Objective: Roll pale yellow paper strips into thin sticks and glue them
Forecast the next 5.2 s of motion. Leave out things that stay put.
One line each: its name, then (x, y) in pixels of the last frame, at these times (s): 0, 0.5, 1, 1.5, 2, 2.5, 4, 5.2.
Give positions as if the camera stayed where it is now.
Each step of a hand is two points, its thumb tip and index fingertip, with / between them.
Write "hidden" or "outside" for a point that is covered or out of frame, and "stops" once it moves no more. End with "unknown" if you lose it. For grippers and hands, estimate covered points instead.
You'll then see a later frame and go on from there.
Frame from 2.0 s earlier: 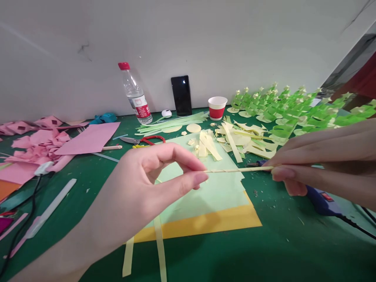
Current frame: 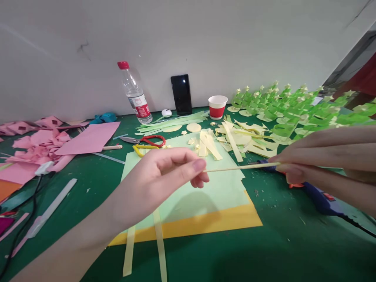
pale yellow rolled paper stick: (236, 168) (237, 170) (235, 169) (240, 177) (241, 176) (230, 200) (228, 207) (225, 207)
blue hot glue gun: (308, 189) (308, 189) (308, 189) (308, 189) (308, 189) (308, 189) (308, 189) (291, 175)
left hand: (204, 159)/(204, 188) (209, 167)/(203, 186) (205, 165)/(199, 183) (205, 172)/(209, 186) (211, 172)/(202, 199) (216, 195)/(199, 219) (232, 209)/(235, 217) (230, 210)/(231, 216)
right hand: (322, 184)/(276, 171) (320, 189)/(277, 174) (305, 189)/(280, 182) (277, 174)/(266, 193) (293, 183)/(274, 191) unknown

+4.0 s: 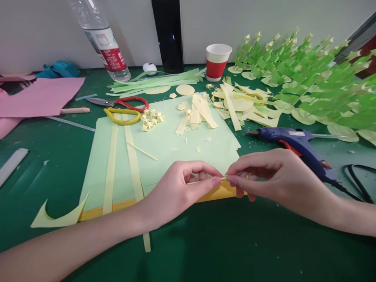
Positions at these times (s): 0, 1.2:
right hand: (221, 186)/(224, 189) (279, 152)/(310, 156)

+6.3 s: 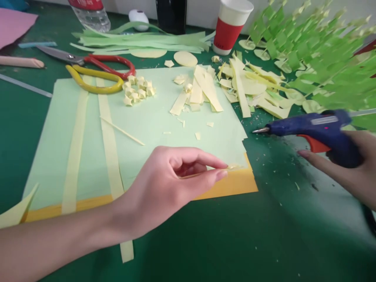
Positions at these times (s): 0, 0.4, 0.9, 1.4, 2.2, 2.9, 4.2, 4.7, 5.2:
pale yellow rolled paper stick: (210, 172) (252, 213) hidden hidden hidden hidden hidden hidden hidden

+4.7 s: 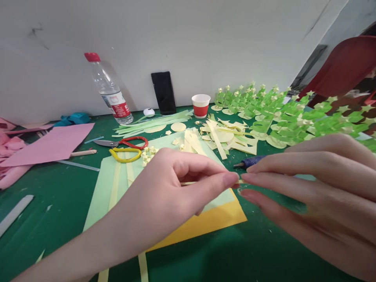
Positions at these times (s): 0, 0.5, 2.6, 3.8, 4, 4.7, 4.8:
pale yellow rolled paper stick: (223, 183) (223, 176) (241, 182) (243, 189) (237, 181) (234, 162) (236, 165)
left hand: (233, 177)/(231, 209) (228, 170)/(226, 199) (242, 175)/(251, 199) (244, 182)/(247, 211) (237, 175)/(238, 208) (229, 161)/(240, 174) (231, 166)/(246, 180)

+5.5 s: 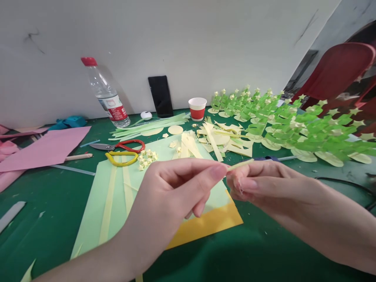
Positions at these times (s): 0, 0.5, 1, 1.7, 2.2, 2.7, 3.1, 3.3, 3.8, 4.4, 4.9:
pale yellow rolled paper stick: (229, 168) (227, 168) (228, 169) (216, 159) (216, 160) (217, 160) (216, 158) (215, 158) (216, 159) (214, 159) (212, 157)
left hand: (222, 169)/(233, 192) (221, 166)/(233, 194) (221, 165)/(238, 197) (210, 159)/(226, 179) (211, 157)/(219, 190) (212, 160)/(221, 174) (209, 160)/(218, 174) (209, 159)/(219, 172) (209, 160)/(219, 175) (209, 158)/(218, 173) (206, 157)/(218, 172)
right hand: (235, 198)/(243, 193) (223, 176)/(222, 187) (226, 179)/(231, 190) (224, 155)/(223, 175) (223, 159)/(223, 179) (221, 157)/(225, 181) (230, 162)/(238, 183) (230, 170)/(245, 185) (228, 176)/(238, 187) (227, 162)/(226, 177) (243, 163)/(223, 178)

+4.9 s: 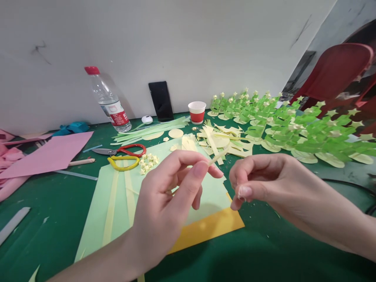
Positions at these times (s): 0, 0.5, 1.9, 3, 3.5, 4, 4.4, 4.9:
left hand: (205, 163)/(216, 177) (204, 160)/(213, 176) (232, 189)/(235, 182) (214, 175)/(219, 183) (218, 177)/(221, 189) (218, 182)/(219, 193) (219, 182)/(219, 196) (202, 174)/(216, 192)
right hand: (239, 168)/(222, 182) (223, 164)/(221, 180) (214, 185)/(215, 169) (222, 169)/(220, 170) (219, 173)/(224, 195) (221, 184)/(235, 225) (222, 177)/(233, 220) (221, 183)/(221, 210)

